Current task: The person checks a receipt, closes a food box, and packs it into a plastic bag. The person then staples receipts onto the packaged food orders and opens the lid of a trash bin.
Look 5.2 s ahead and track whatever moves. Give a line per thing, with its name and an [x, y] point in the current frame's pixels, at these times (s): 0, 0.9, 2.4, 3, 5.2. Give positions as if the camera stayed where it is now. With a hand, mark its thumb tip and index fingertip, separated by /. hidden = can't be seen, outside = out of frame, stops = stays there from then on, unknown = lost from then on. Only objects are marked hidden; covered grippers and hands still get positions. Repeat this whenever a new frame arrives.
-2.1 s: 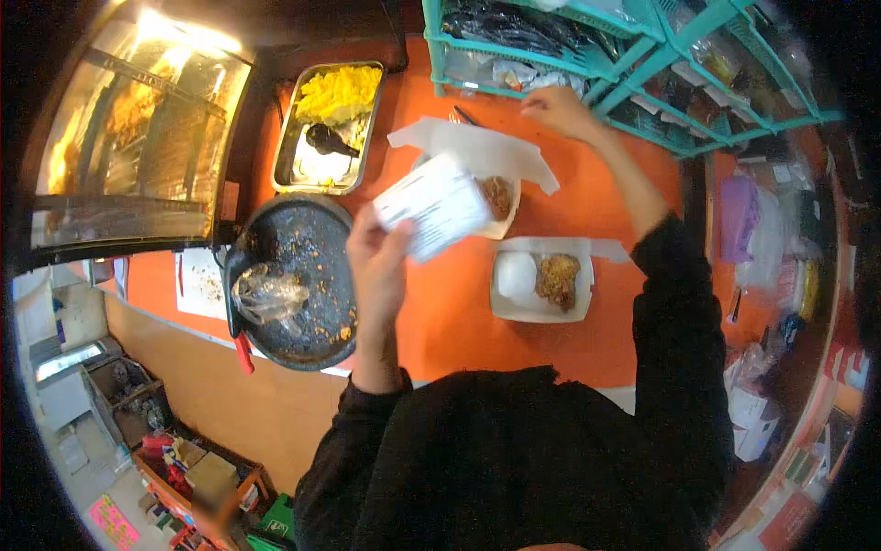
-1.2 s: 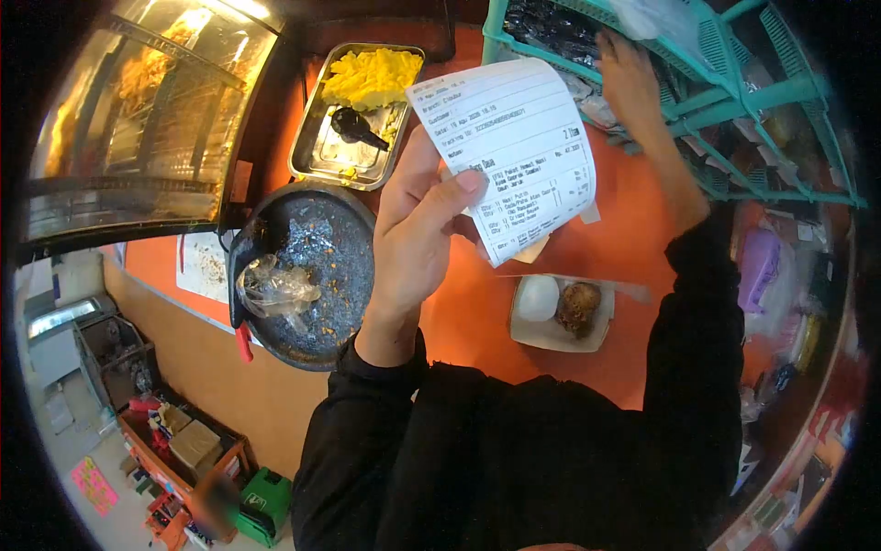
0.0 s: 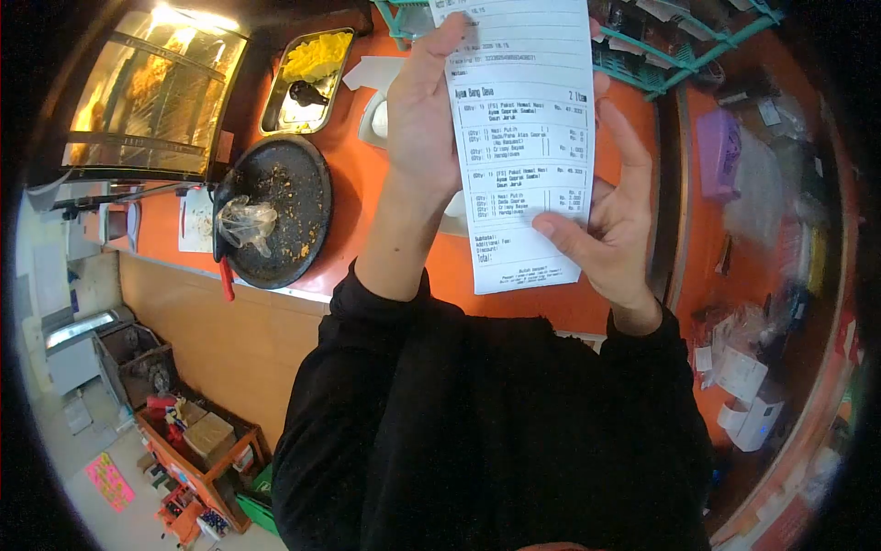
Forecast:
white printed receipt: [523, 141] [514, 79] [428, 106] [309, 156] [406, 76]
left hand: [451, 24]/[551, 11] outside [368, 70]/[417, 47] [254, 144]/[285, 117] [319, 40]/[403, 5]
right hand: [542, 219]/[597, 109] [533, 128]/[569, 59] [675, 41]/[678, 43] [651, 44]/[654, 38] [586, 139]/[588, 136]

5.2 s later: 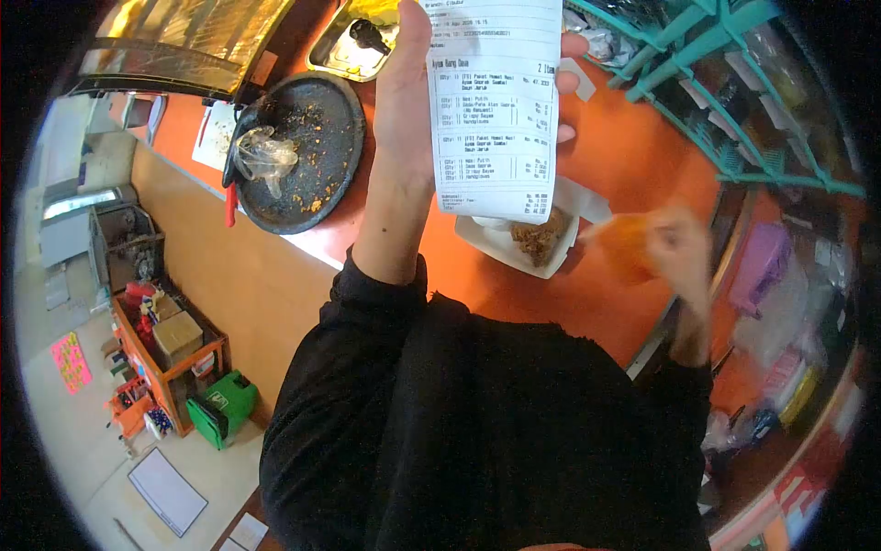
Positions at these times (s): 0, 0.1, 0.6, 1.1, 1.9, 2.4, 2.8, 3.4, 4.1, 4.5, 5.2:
white printed receipt: [496, 96] [497, 98] [511, 104] [484, 75] [481, 105] [496, 102] [397, 94] [381, 104] [412, 118] [401, 132] [401, 132]
orange sauce packet: [622, 248] [566, 240] hidden hidden hidden hidden [520, 192] [520, 192] [520, 192] [520, 192] hidden
clear packet of greens: hidden hidden hidden hidden hidden hidden hidden hidden [706, 164] [531, 115] [531, 115]
left hand: [393, 4]/outside [391, 5]/outside [410, 7]/[543, 1] outside [380, 19]/[505, 6] [399, 15]/[524, 4] [419, 82]/[435, 70] [382, 100]/[384, 87] [399, 132]/[393, 109] [446, 168]/[442, 135] [474, 205]/[468, 183]
right hand: [654, 224]/[657, 223] [581, 224]/[584, 219] [688, 141]/[691, 147] [701, 127]/[712, 130] [506, 203]/[506, 183] [491, 211]/[501, 187] [698, 130]/[707, 134] [698, 118]/[709, 127] [700, 145]/[698, 149] [592, 126]/[603, 116] [560, 247]/[576, 238]

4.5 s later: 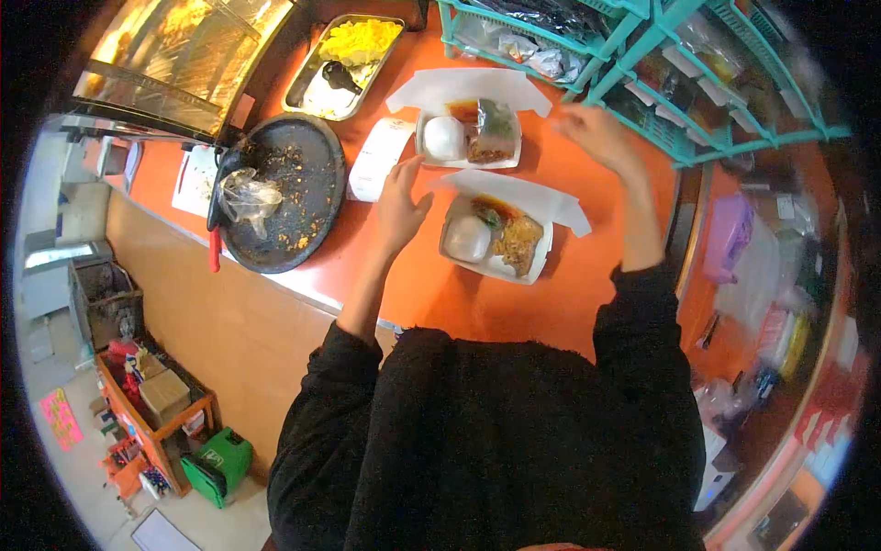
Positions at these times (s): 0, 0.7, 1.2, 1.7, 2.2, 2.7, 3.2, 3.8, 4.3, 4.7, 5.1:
red takeaway food box: [496, 236] [496, 242] [495, 247] [492, 240] [500, 236] [500, 238] [509, 239] [553, 247] stops
strip of clear tape: hidden hidden hidden hidden hidden hidden hidden hidden [716, 292] [549, 278] [545, 273]
left hand: [429, 190]/[424, 160] [456, 224]/[448, 204] [448, 258]/[454, 222] [464, 223]/[455, 195] [460, 268]/[501, 229] [461, 267]/[503, 237] [479, 269]/[502, 249] [543, 278]/[556, 263] [543, 277]/[555, 262] [539, 276]/[552, 261] [527, 276]/[554, 268]
right hand: [554, 135]/[562, 126] [539, 252]/[552, 242] [511, 275]/[543, 248] [533, 245]/[547, 230] [517, 278]/[522, 227] [516, 281]/[521, 240] [548, 271]/[555, 243] [748, 277]/[739, 275] [719, 285]/[711, 283] [553, 276]/[541, 286] [551, 273]/[540, 278]

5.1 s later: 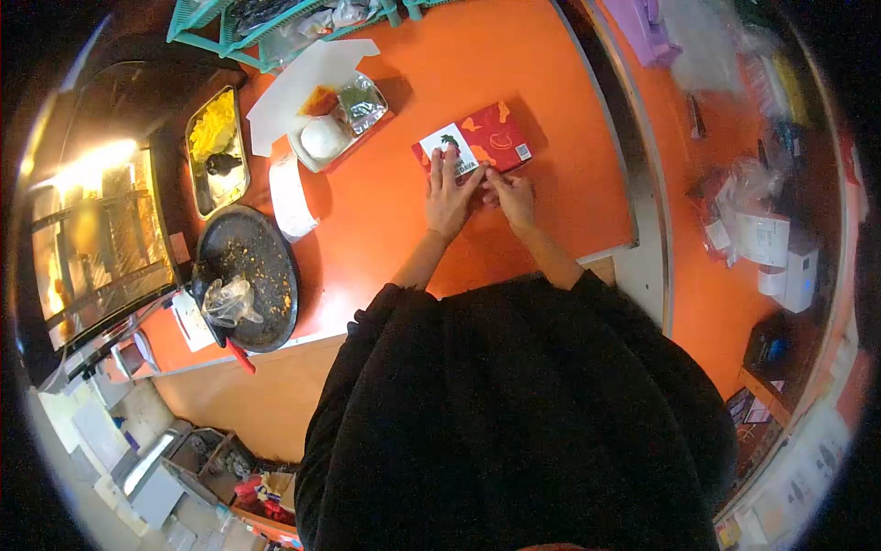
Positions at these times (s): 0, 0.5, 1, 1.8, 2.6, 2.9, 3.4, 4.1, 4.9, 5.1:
red takeaway food box: [472, 143] [469, 142] [460, 171] [460, 171] hidden hidden hidden hidden hidden hidden
red takeaway food box: [339, 123] [339, 123] [339, 120] [460, 137] stops
left hand: [471, 189]/[485, 164] [471, 187]/[478, 159] [306, 149]/[301, 155] [377, 149]/[357, 133] [445, 190]/[411, 151] [436, 184]/[402, 149] [399, 142]/[403, 149] [392, 135]/[402, 139] [460, 191]/[468, 136] [465, 190]/[472, 151]
right hand: [488, 170]/[485, 182] [518, 165]/[536, 170] [374, 96]/[388, 96] [508, 74]/[513, 59] [514, 145]/[513, 99] [518, 153]/[515, 98] [496, 99]/[498, 99] [495, 96]/[503, 93] [522, 164]/[482, 114] [522, 164]/[488, 119]

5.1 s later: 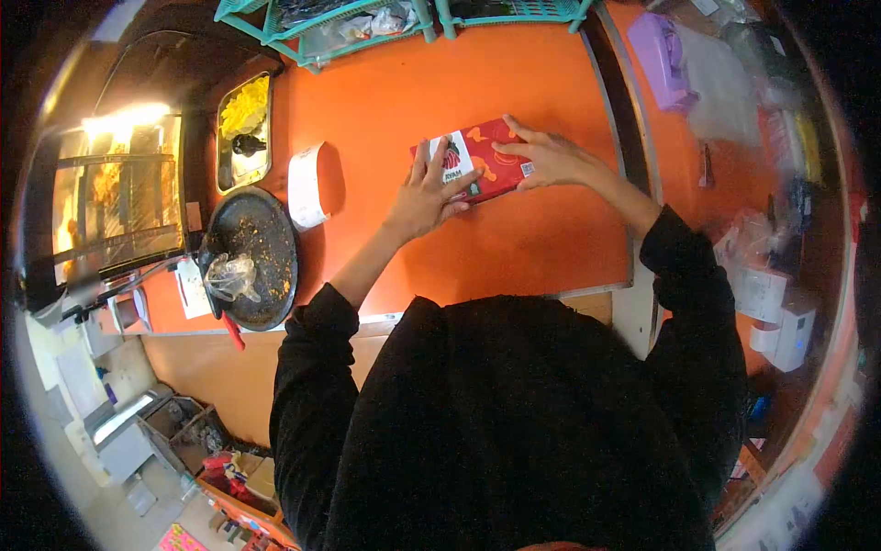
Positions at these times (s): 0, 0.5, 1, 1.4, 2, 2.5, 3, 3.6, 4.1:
red takeaway food box: [472, 163] [479, 159] [494, 160] [496, 160] [481, 163] [479, 161] [484, 160] [482, 159] [475, 158]
strip of clear tape: hidden hidden hidden hidden hidden hidden [688, 121] [495, 195] [479, 176]
left hand: [466, 208]/[477, 172] [473, 204]/[487, 176] [489, 198]/[500, 178] [492, 199]/[503, 180] [481, 202]/[492, 180] [478, 201]/[490, 177] [483, 196]/[491, 175] [477, 202]/[475, 180] [479, 201]/[472, 185]
right hand: [523, 190]/[497, 144] [525, 194]/[514, 164] [684, 75]/[686, 80] [686, 100]/[684, 108] [687, 99]/[686, 105] [692, 98]/[686, 105] [684, 118]/[683, 122] [499, 188]/[496, 202] [506, 168]/[495, 179]

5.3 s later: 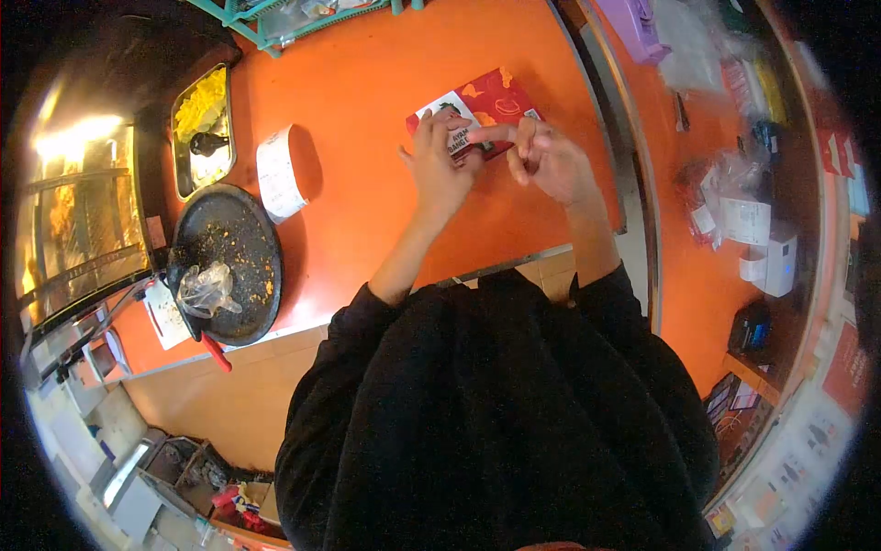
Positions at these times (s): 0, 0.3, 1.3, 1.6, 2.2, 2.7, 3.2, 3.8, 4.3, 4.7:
red takeaway food box: [475, 114] [490, 115] [490, 115] [490, 115] [487, 121] [479, 115] [475, 113] [509, 109] stops
clear plastic bag: hidden hidden hidden hidden hidden hidden hidden [672, 46] [708, 66] [766, 137]
strip of clear tape: [478, 135] [485, 138] [561, 165] [559, 165] [524, 155] [503, 151] [494, 146] hidden hidden hidden
left hand: [481, 154]/[466, 130] [508, 167]/[508, 125] [554, 173]/[550, 167] [551, 166]/[550, 166] [496, 139]/[502, 137] [487, 158]/[492, 133] [490, 154]/[499, 136] [555, 139]/[546, 99] [702, 128]/[706, 116] [750, 115]/[743, 97]
right hand: [542, 132]/[531, 151] [573, 156]/[545, 173] [654, 188]/[541, 155] [628, 207]/[547, 152] [526, 155]/[520, 170] [506, 146]/[500, 160] [500, 146]/[501, 161] [684, 69]/[691, 70] [724, 64]/[725, 68] [770, 157]/[770, 154]

